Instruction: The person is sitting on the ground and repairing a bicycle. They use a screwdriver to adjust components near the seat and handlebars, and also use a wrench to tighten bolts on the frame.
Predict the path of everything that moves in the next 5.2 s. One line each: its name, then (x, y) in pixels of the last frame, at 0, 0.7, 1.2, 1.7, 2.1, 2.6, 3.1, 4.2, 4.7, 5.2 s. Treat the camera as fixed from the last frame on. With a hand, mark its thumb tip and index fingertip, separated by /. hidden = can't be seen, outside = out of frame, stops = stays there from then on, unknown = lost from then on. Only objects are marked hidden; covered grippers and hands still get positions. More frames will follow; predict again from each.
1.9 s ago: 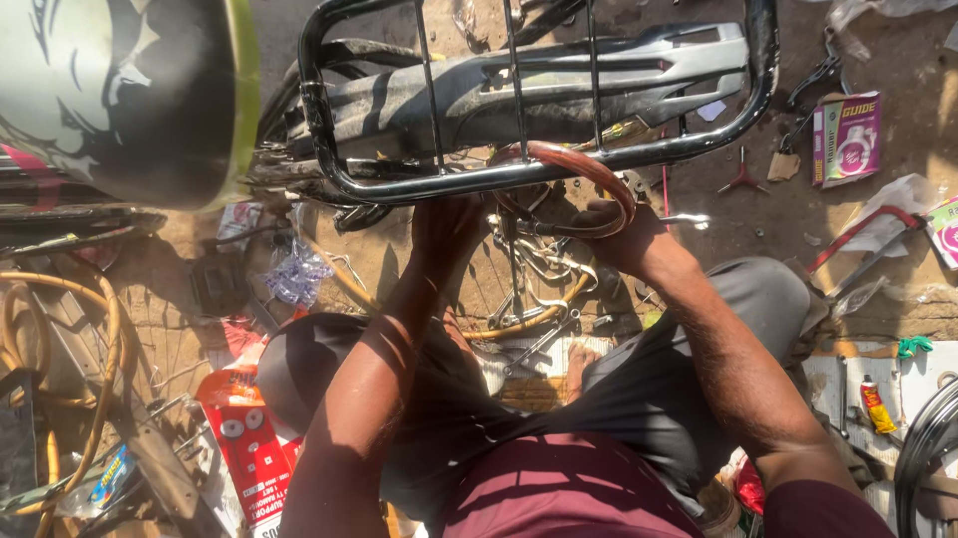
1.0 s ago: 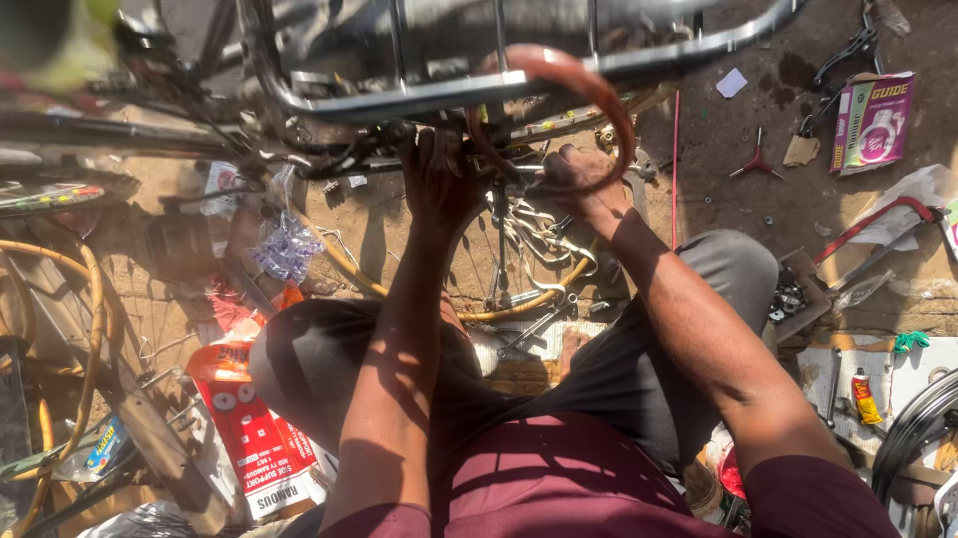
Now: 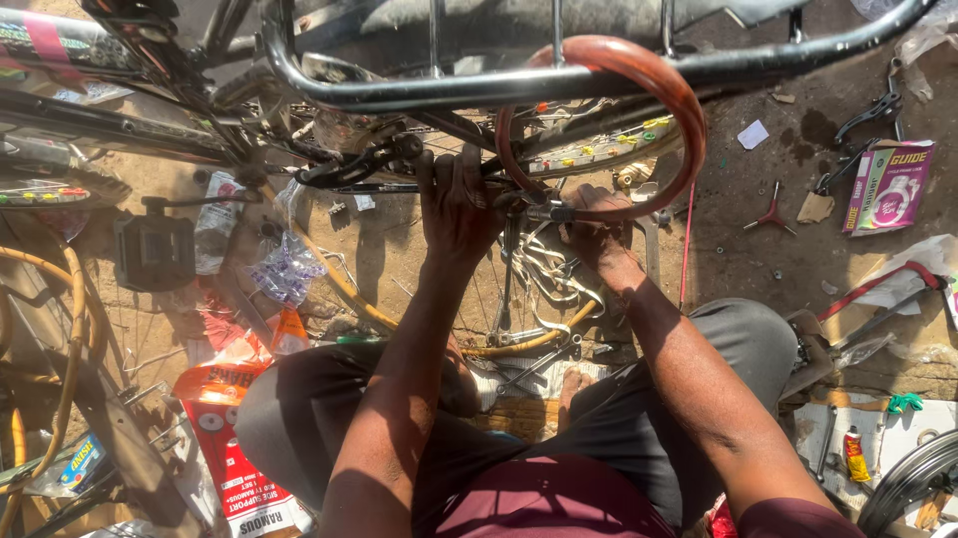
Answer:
black bicycle with pink stripes and rear rack: (284, 112) (269, 132) (274, 145) (270, 142) (247, 143) (270, 147) (262, 164) (287, 131) (290, 165) (284, 143)
silver spanner: (551, 214) (558, 221) (565, 228) (564, 209) (557, 215) (549, 222) (552, 235) hidden (561, 249) hidden
left hand: (520, 181)/(485, 154) (438, 202)/(463, 202) (523, 208)/(481, 172) (412, 188)/(435, 195) (425, 201)/(462, 195) (487, 209)/(499, 179) (417, 223)/(466, 197) (449, 188)/(493, 185) (425, 215)/(463, 211) (426, 217)/(460, 206)
right hand: (563, 215)/(571, 209) (558, 229)/(564, 218) (554, 239)/(579, 242) (554, 226)/(558, 203) (559, 271)/(559, 242) (530, 228)/(532, 194) (551, 242)/(566, 229) (560, 209)/(547, 161) (565, 224)/(546, 180) (563, 262)/(539, 202)

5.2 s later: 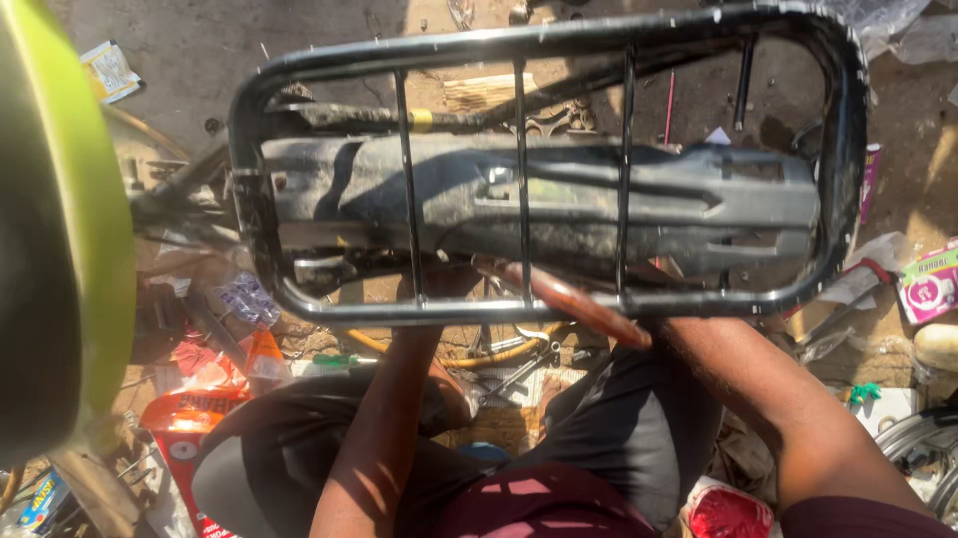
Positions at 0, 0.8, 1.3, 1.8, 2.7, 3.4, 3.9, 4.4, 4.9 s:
black bicycle with pink stripes and rear rack: (247, 202) (251, 213) (252, 224) (279, 209) (222, 217) (262, 209) (310, 194) (285, 196) (292, 220)
left hand: (410, 265)/(447, 254) (489, 256)/(473, 234) (390, 280)/(375, 268) (343, 294)/(338, 283) (162, 241)/(223, 223) (221, 208)/(276, 189) (346, 232)/(355, 215) (352, 268)/(327, 227) (367, 278)/(339, 222)
right hand: (561, 319)/(533, 249) (627, 325)/(536, 248) (533, 252)/(520, 233) (517, 217)/(518, 208) (511, 243)/(510, 218) (564, 223)/(582, 203) (586, 226)/(580, 217) (569, 227)/(578, 214) (687, 223)/(696, 232)

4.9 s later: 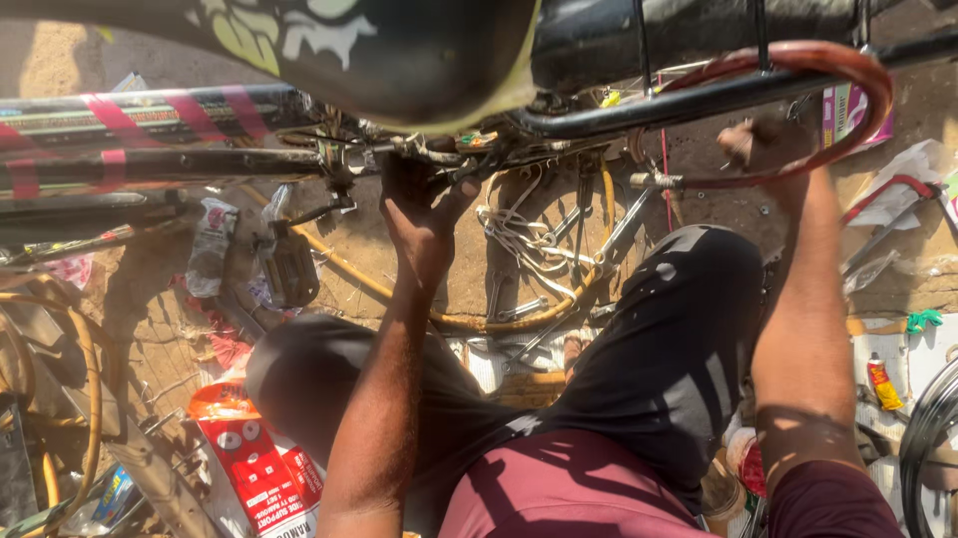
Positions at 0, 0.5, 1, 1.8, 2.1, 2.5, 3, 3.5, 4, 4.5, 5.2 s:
black bicycle with pink stripes and rear rack: (404, 134) (397, 132) (411, 145) (402, 109) (400, 108) (403, 118) (410, 110) (442, 116) (442, 111) (411, 114) (393, 124)
red three-way Y wrench: hidden hidden hidden (552, 193) (532, 194) (523, 194) (533, 198) (564, 203) (566, 203) (554, 206) (518, 216)
left hand: (475, 179)/(439, 139) (426, 223)/(434, 202) (406, 226)/(434, 202) (452, 123)/(483, 107) (446, 117)/(484, 102) (459, 126)/(483, 108) (471, 175)/(456, 163) (478, 194)/(473, 172) (463, 174)/(459, 154) (424, 169)/(460, 149) (442, 149)/(474, 130)
right hand: (728, 138)/(735, 149) (722, 160)/(736, 154) (716, 173)/(726, 171) (555, 198)/(559, 178) (541, 202)/(544, 187) (536, 205)/(541, 189) (537, 205)/(542, 193) (546, 205)/(551, 196) (546, 208)/(551, 199) (546, 206)/(547, 191) (520, 219)/(516, 200)

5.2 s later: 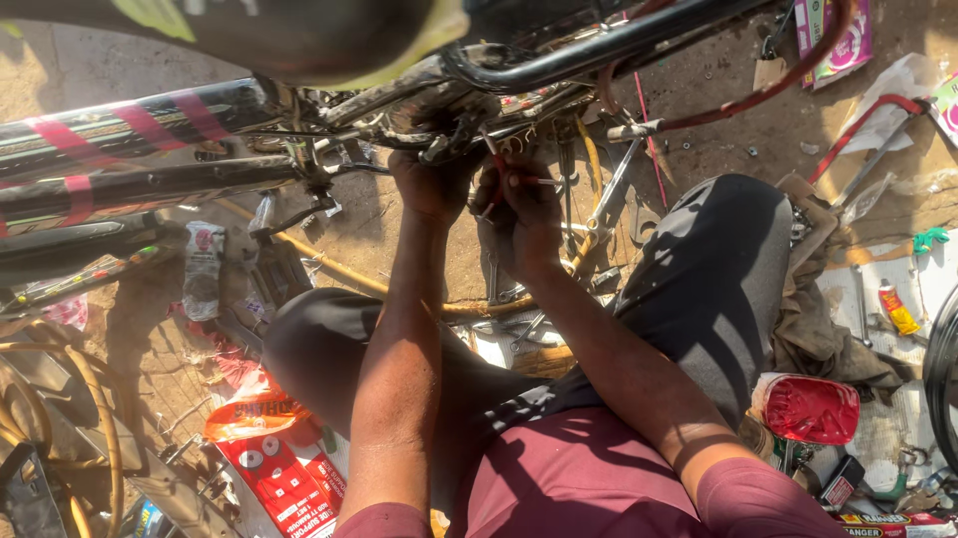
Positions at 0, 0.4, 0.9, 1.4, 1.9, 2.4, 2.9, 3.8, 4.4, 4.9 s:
black bicycle with pink stripes and rear rack: (367, 108) (363, 112) (366, 101) (370, 115) (374, 125) (370, 127) (369, 117) (372, 113) (374, 116) (381, 126)
red three-way Y wrench: (506, 176) (500, 187) (521, 188) (514, 159) (502, 167) (497, 170) (498, 170) (491, 163) hidden hidden
left hand: (420, 126)/(449, 102) (418, 115)/(451, 96) (411, 111)/(444, 91) (419, 116)/(458, 100) (414, 119)/(463, 109) (415, 117)/(457, 100) (428, 118)/(456, 103) (442, 114)/(457, 101) (439, 122)/(463, 113) (424, 130)/(461, 125)
right hand: (508, 182)/(501, 164) (512, 196)/(489, 169) (514, 191)/(521, 165) (517, 158)/(516, 147) (507, 157)/(489, 140) (479, 170)/(483, 130) (497, 202)/(482, 161) (498, 134)/(488, 134) (502, 132)/(487, 145) (494, 140)/(484, 137)

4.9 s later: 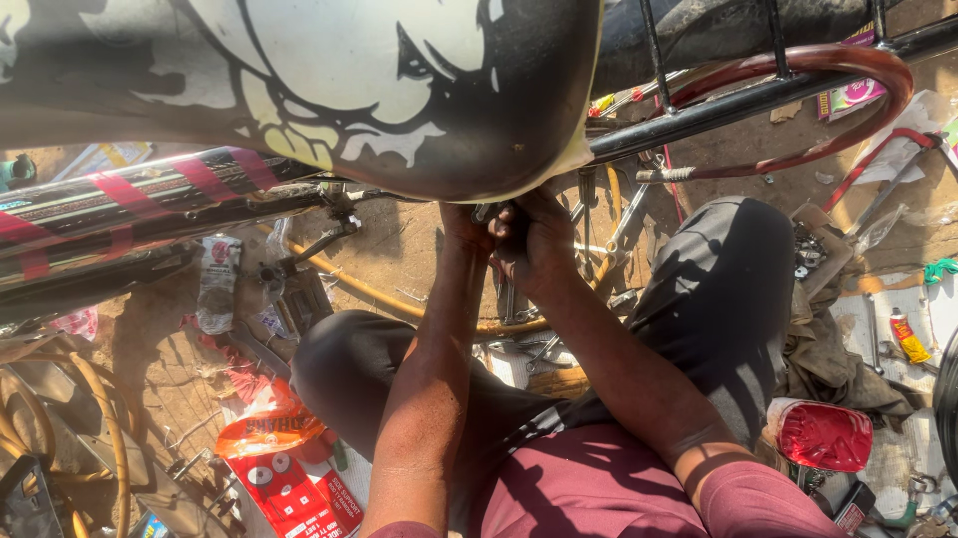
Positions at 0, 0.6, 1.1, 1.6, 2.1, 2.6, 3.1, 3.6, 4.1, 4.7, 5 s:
black bicycle with pink stripes and rear rack: (404, 157) (401, 162) (401, 159) (392, 153) (392, 150) (391, 150) (395, 143) (396, 148) (392, 137) (392, 149) (386, 148)
red three-way Y wrench: hidden hidden hidden (516, 202) (523, 196) (531, 189) (515, 200) (536, 207) hidden hidden hidden
left hand: (448, 162)/(483, 156) (449, 159)/(495, 163) (449, 156)/(487, 153) (456, 146)/(488, 139) (451, 148)/(482, 128) (449, 151)/(478, 132) (454, 149)/(478, 133) (461, 155)/(474, 140) (485, 166)/(495, 147) (463, 204)/(494, 179) (491, 176)/(494, 159)
right hand: (522, 180)/(512, 176) (526, 176)/(508, 182) (527, 173)/(508, 178) (532, 179)/(524, 175) (503, 141)/(505, 148) (536, 164)/(538, 156) (527, 170)/(519, 176) (548, 176)/(540, 177) (509, 134)/(518, 115) (508, 145)/(513, 128) (499, 152)/(504, 139)

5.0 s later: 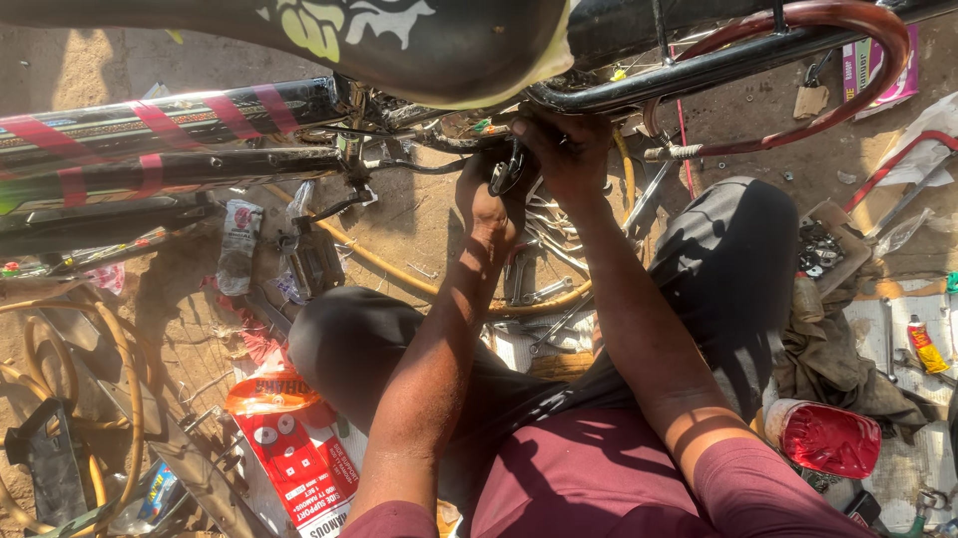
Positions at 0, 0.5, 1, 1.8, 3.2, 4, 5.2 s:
black bicycle with pink stripes and rear rack: (412, 117) (417, 108) (419, 102) stops
left hand: (510, 155)/(515, 138) (523, 153)/(531, 142) (517, 152)/(529, 139) (514, 148)/(522, 138) (496, 128)/(506, 120) (497, 128)/(509, 126) (487, 152)/(508, 137)
right hand: (520, 124)/(526, 112) (536, 106)/(538, 97) (534, 115)/(532, 99) (536, 104)/(529, 103) (533, 160)/(539, 139) (532, 142)/(534, 126) (529, 120)/(531, 117)

